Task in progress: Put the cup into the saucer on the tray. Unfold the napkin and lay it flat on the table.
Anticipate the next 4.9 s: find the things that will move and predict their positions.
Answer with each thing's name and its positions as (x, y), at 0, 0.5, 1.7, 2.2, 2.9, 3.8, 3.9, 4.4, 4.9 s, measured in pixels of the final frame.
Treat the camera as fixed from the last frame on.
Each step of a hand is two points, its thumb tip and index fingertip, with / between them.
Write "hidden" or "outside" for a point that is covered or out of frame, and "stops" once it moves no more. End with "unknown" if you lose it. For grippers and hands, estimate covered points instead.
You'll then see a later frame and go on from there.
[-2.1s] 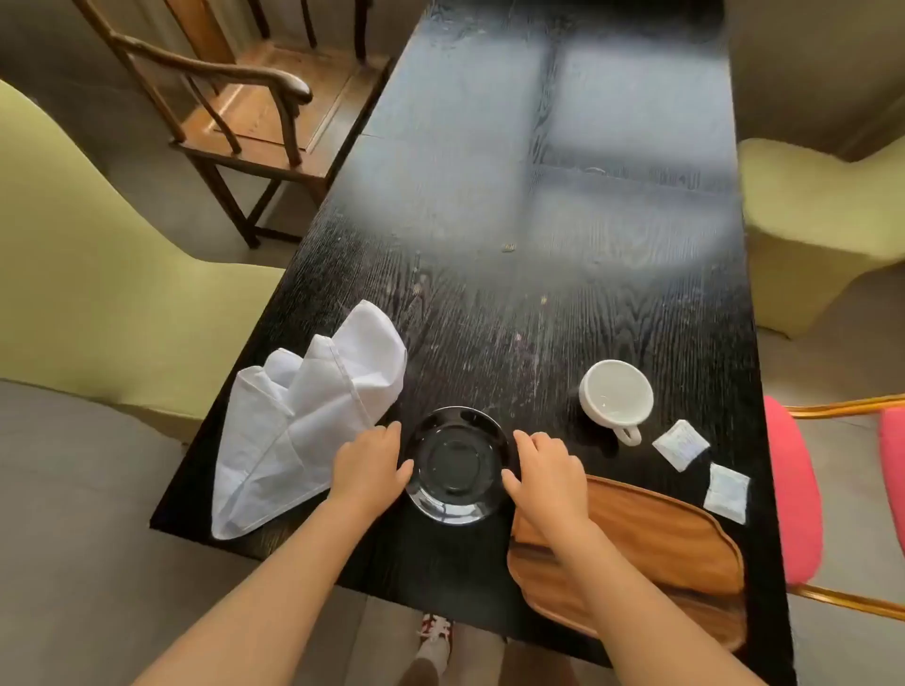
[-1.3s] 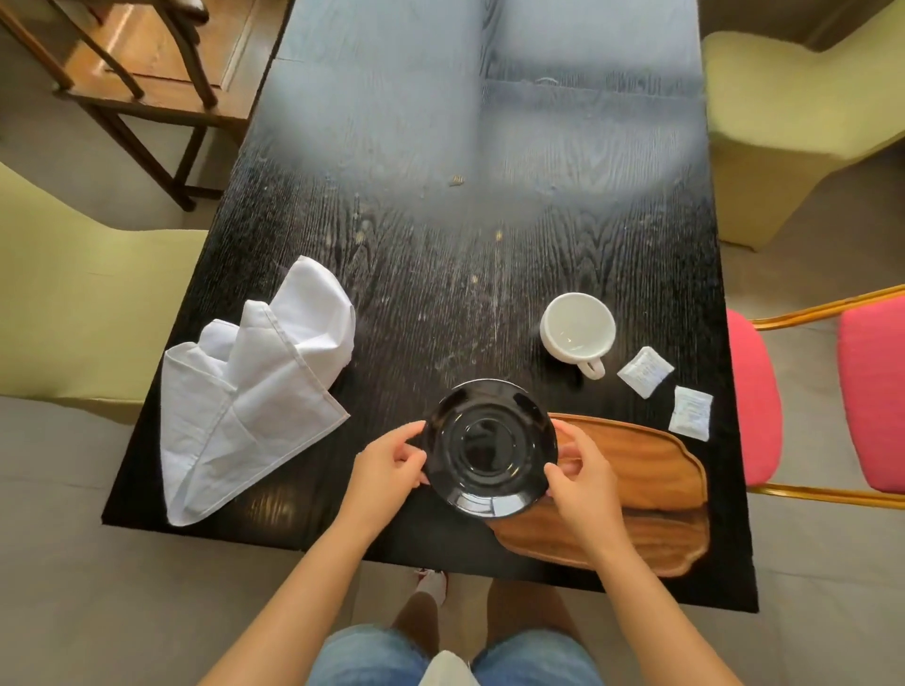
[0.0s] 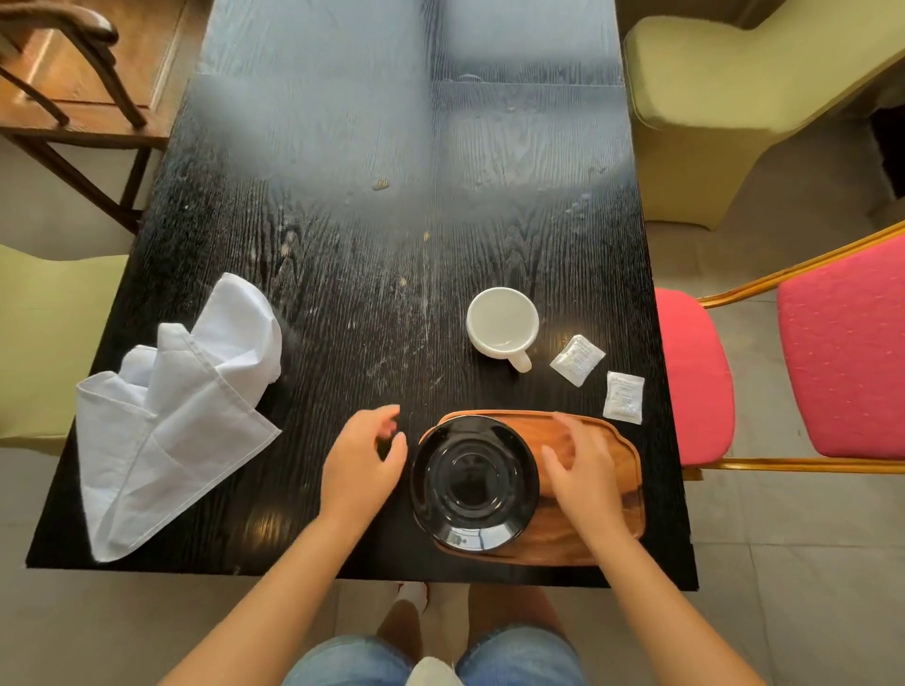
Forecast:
white cup: (502, 324) (502, 324) (478, 444) (470, 480) (475, 481) (456, 487) stops
left hand: (398, 435)/(397, 403) (460, 375)/(490, 327) (445, 442)/(450, 412) (438, 483)/(438, 449) (438, 488)/(436, 453) (361, 503)/(361, 494) (325, 534)/(328, 515) (116, 627)/(127, 592) (99, 550)/(121, 514)
right hand: (545, 446)/(554, 409) (529, 395)/(521, 343) (512, 456)/(510, 423) (502, 487)/(501, 456) (509, 481)/(505, 461) (439, 503)/(448, 487) (404, 530)/(417, 509) (231, 593)/(228, 543) (168, 537)/(151, 494)

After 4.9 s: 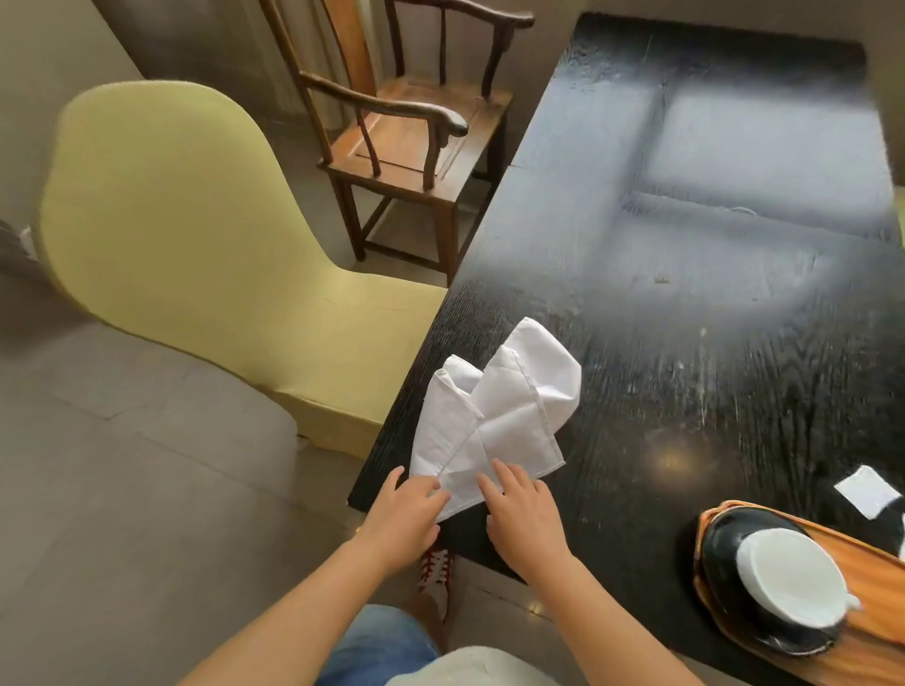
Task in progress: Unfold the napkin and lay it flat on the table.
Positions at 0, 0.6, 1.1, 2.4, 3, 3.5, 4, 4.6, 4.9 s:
white cloth napkin: (492, 417) (492, 418) (507, 394) (654, 149) (577, 310) (537, 416) stops
left hand: (437, 513)/(449, 488) (420, 509)/(426, 504) (462, 423)/(458, 421) outside (454, 324)/(456, 334) (399, 501)/(401, 502) (409, 498)/(415, 491) (452, 455)/(457, 417) (467, 421)/(461, 383)
right hand: (492, 523)/(481, 481) (464, 545)/(472, 505) (533, 435)/(526, 426) outside (693, 408)/(675, 402) (601, 600)/(593, 592) (569, 573)/(579, 548) (581, 529)/(608, 492) (575, 482)/(610, 456)

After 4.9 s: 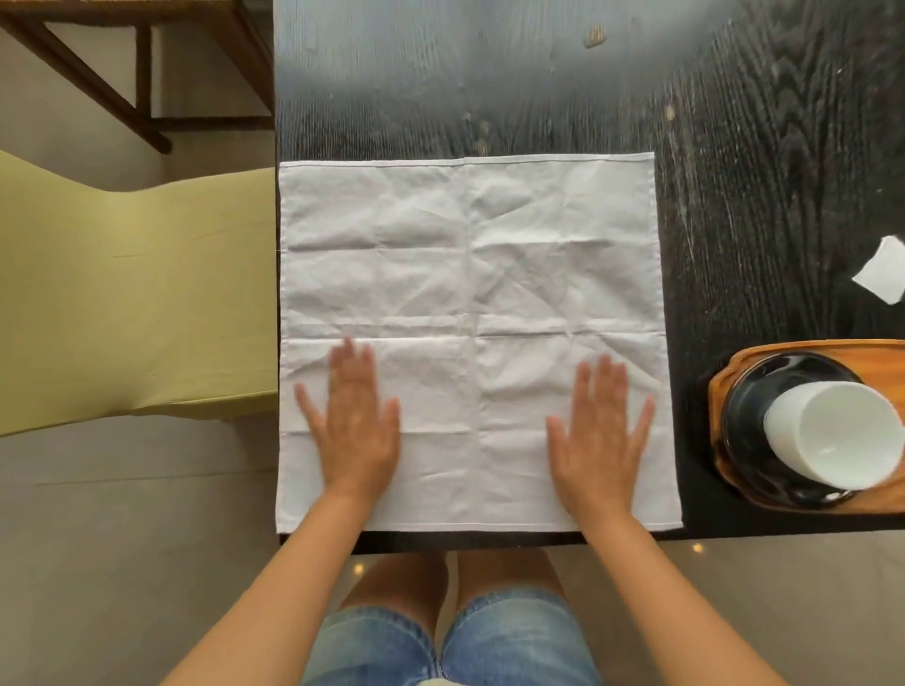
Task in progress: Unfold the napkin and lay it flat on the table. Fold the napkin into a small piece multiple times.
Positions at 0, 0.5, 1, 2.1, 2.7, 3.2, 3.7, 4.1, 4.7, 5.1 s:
white cloth napkin: (474, 339) (474, 339) (474, 339) (474, 339) (474, 359) (475, 352) (473, 290) (468, 277) (468, 279) (473, 368)
left hand: (389, 391)/(358, 341) (398, 329)/(382, 274) (466, 285)/(460, 232) (372, 487)/(371, 430) (346, 542)/(344, 534) (332, 478)/(336, 476) (319, 238)/(321, 234) (326, 193)/(328, 200) (324, 189)/(328, 188) (328, 280)/(328, 285)
right hand: (554, 412)/(589, 361) (562, 322)/(587, 268) (472, 286)/(474, 237) (564, 483)/(563, 425) (621, 543)/(598, 515) (620, 484)/(613, 484) (615, 234)/(615, 233) (595, 189)/(592, 193) (589, 170)/(583, 176) (598, 271)/(597, 277)

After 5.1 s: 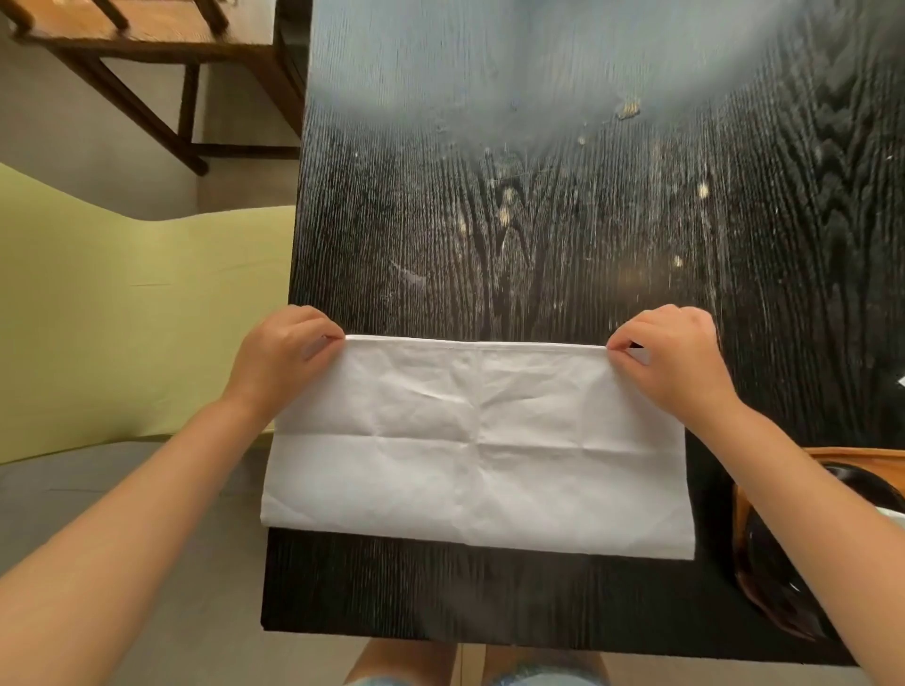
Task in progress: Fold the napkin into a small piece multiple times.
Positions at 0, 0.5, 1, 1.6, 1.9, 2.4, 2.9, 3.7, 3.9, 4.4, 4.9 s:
white cloth napkin: (478, 444) (478, 441) (478, 441) (478, 441) (478, 441) (476, 444) (485, 498) (489, 493) (494, 504) (466, 533) (393, 513)
left hand: (336, 340)/(336, 343) (410, 357)/(401, 298) (354, 388)/(341, 329) (350, 392)/(340, 332) (440, 440)/(424, 376) (389, 491)/(366, 426) (388, 565)/(359, 495) (533, 558)/(526, 493) (533, 559)/(525, 494) (604, 465)/(590, 457) (339, 442)/(347, 435)
right hand: (618, 350)/(616, 357) (543, 372)/(550, 316) (617, 396)/(651, 343) (557, 494)/(590, 440) (593, 500)/(630, 447) (584, 503)/(617, 445) (601, 556)/(626, 492) (704, 584)/(711, 560) (711, 582)/(707, 588) (566, 555)/(566, 570) (317, 563)/(325, 561)

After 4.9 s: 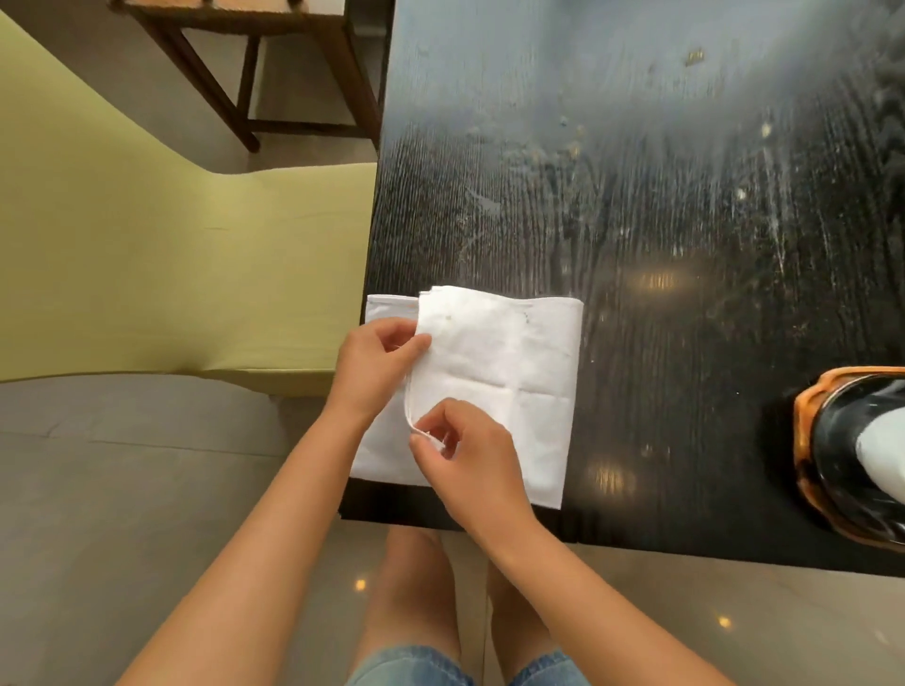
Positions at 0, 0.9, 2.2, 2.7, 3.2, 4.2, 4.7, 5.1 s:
white cloth napkin: (481, 393) (457, 395) (583, 429) (577, 426) (577, 426) (568, 464) (574, 453) (571, 420)
left hand: (426, 336)/(434, 330) (367, 357)/(364, 354) (506, 380)/(495, 325) (510, 386)/(497, 328) (574, 490)/(576, 430) (470, 525)/(501, 465) (476, 468)/(482, 457) (482, 431)/(478, 433)
right hand: (413, 430)/(418, 431) (376, 458)/(366, 448) (655, 386)/(679, 337) (624, 473)/(644, 417) (635, 474)/(656, 416) (648, 559)/(634, 486) (675, 497)/(660, 477) (674, 441)/(666, 441)

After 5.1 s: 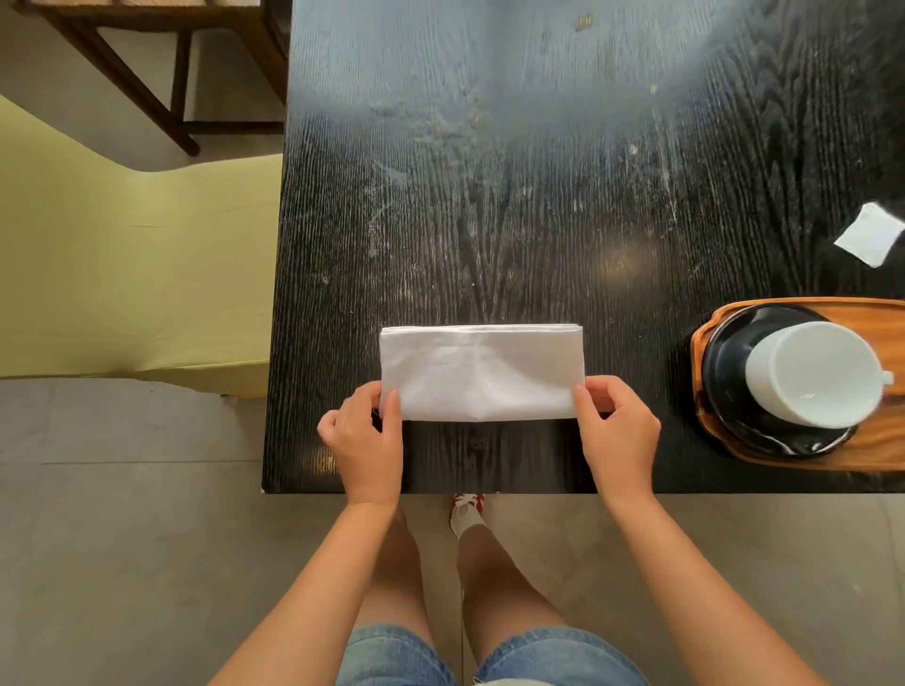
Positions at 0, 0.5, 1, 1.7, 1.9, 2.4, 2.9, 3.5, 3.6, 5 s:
white cloth napkin: (482, 373) (484, 373) (482, 372) (469, 396) (460, 405) (464, 402) (465, 400) (465, 403) (465, 403) (464, 348)
left hand: (392, 390)/(394, 395) (394, 391)/(374, 364) (477, 378)/(467, 327) (462, 370)/(437, 307) (507, 380)/(479, 306) (516, 412)/(532, 330) (426, 418)/(445, 386) (422, 430)/(438, 402) (420, 424)/(436, 401) (457, 349)/(449, 300)
right hand: (580, 385)/(573, 386) (578, 382)/(592, 364) (493, 377)/(496, 325) (504, 475)/(534, 419) (490, 540)/(506, 476) (509, 484)/(488, 480) (496, 464)/(501, 485) (503, 482)/(487, 426) (501, 452)/(490, 413) (472, 351)/(471, 301)

